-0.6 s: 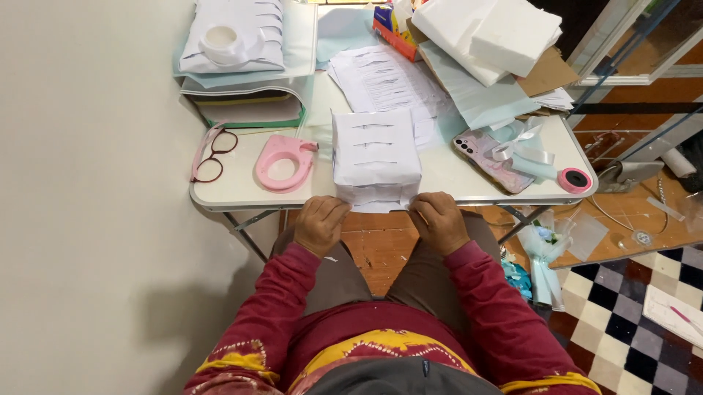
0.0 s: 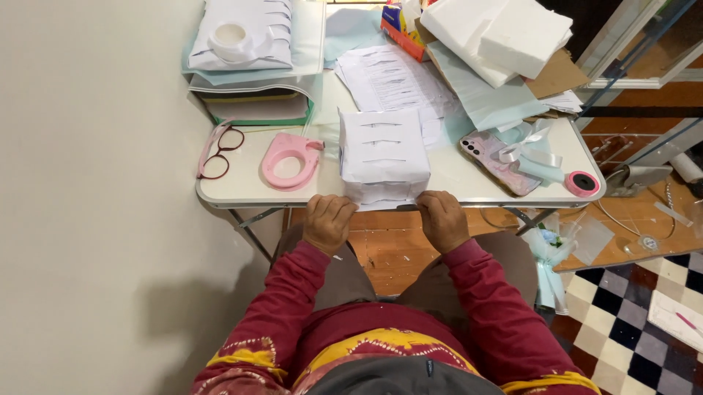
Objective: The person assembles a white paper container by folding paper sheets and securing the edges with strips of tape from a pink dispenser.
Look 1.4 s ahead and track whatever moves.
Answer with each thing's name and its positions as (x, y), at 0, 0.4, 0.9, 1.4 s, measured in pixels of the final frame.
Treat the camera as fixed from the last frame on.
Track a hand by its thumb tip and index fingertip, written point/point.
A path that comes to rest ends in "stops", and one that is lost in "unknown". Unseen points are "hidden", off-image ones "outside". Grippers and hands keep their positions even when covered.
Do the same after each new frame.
right hand: (419, 200)/(419, 203) (416, 202)/(416, 204) (418, 199)/(422, 201) (407, 197)/(415, 179)

